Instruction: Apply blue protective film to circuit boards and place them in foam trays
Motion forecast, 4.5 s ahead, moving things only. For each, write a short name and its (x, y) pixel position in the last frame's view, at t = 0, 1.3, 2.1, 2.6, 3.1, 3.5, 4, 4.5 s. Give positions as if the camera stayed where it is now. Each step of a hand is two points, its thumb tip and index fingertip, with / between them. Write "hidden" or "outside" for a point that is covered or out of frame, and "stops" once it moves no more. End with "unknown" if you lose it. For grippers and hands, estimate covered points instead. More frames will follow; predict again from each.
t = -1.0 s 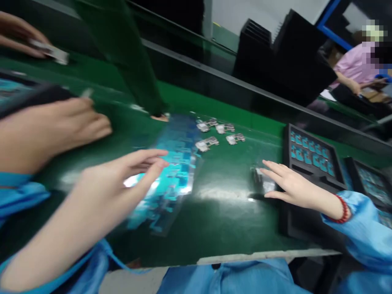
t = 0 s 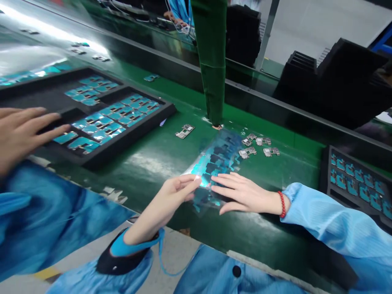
circuit board with metal shields: (247, 152) (247, 152) (247, 152) (250, 153) (267, 170) (265, 171) stops
blue protective film piece: hidden (226, 187) (277, 181) (279, 182) (268, 176) (264, 173) stops
clear backing strip with blue films: (206, 189) (213, 202) (222, 200) (228, 199) (228, 199) hidden hidden hidden
left hand: (207, 182)/(202, 186) (205, 189)/(200, 199) (260, 172)/(258, 172) (248, 157)/(243, 155) (267, 172)/(260, 169) (259, 173)/(260, 167) stops
right hand: (217, 213)/(210, 188) (228, 183)/(226, 188) (290, 182)/(289, 187) (291, 182)/(290, 186) (281, 174)/(282, 176) (276, 175)/(279, 174) stops

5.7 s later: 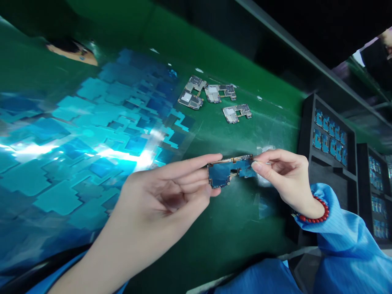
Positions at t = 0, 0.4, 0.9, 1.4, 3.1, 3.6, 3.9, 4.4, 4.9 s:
circuit board with metal shields: (230, 169) (231, 169) (232, 169) (231, 168) (352, 152) (313, 176) (311, 170) hidden hidden
blue protective film piece: (228, 171) (229, 170) (230, 170) (230, 169) (350, 152) (313, 176) (310, 170) hidden hidden
clear backing strip with blue films: (156, 242) (156, 242) (156, 242) (156, 242) (156, 242) (156, 242) (156, 242) (156, 242) (118, 228)
right hand: (250, 166)/(254, 166) (249, 166)/(254, 165) (250, 165)/(253, 165) (249, 166)/(254, 166) (366, 152)/(346, 147) (312, 176)/(310, 164) (305, 182)/(308, 170) (223, 188)/(216, 158) (153, 214)/(144, 198)

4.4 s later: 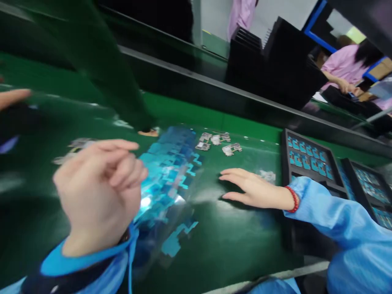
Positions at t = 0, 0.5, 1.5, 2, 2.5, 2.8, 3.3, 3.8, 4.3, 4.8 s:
circuit board with metal shields: (204, 141) (204, 141) (204, 141) (204, 141) (204, 141) (204, 141) (205, 143) (202, 174) (202, 187) (214, 176)
blue protective film piece: hidden hidden (145, 252) (142, 273) (208, 216) (235, 176) (243, 177) (239, 176) (222, 176) (218, 176)
clear backing strip with blue films: (178, 239) (155, 232) (137, 262) hidden hidden hidden hidden (173, 221) hidden hidden
left hand: (136, 155)/(138, 152) (124, 146)/(127, 149) (126, 254)/(144, 249) (143, 263)/(161, 278) (194, 222)/(200, 240) (204, 164)/(211, 171) (212, 140)/(209, 137) (206, 169)/(205, 169) (215, 191)/(217, 181) (208, 179)/(206, 168)
right hand: (222, 198)/(217, 179) (177, 222)/(170, 213) (150, 253)/(142, 244) (175, 259)/(174, 270) (210, 213)/(206, 202) (247, 174)/(248, 175) (256, 173)/(253, 174) (252, 172)/(255, 173) (234, 167)/(237, 168) (230, 171)/(232, 170)

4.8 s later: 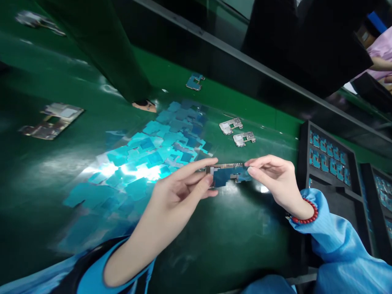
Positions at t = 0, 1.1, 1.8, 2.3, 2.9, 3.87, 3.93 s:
left hand: (220, 179)/(217, 161) (215, 191)/(219, 169) (215, 195)/(222, 169) (216, 188)/(220, 169) (216, 188)/(220, 169) (220, 186)/(218, 170) (220, 185)/(218, 169)
right hand: (247, 172)/(249, 169) (242, 174)/(246, 171) (242, 174)/(246, 171) (242, 173)/(246, 171) (242, 173)/(246, 172) (243, 174)/(245, 176) (243, 174)/(245, 177)

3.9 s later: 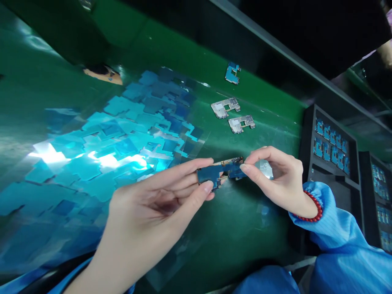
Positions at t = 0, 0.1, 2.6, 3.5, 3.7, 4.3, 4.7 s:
circuit board with metal shields: (221, 171) (223, 171) (324, 182) stops
circuit board covered in blue film: (233, 73) (233, 73) (233, 73) (368, 186) (338, 191) stops
blue protective film piece: (219, 173) (221, 174) (324, 182) stops
left hand: (213, 183)/(210, 163) (214, 182)/(210, 163) (206, 177)/(203, 161) unknown
right hand: (242, 168)/(245, 169) (242, 168)/(245, 171) (328, 162)/(323, 157) (336, 188)/(347, 163) (322, 197)/(328, 179) (318, 196)/(318, 177) (160, 226)/(149, 194)

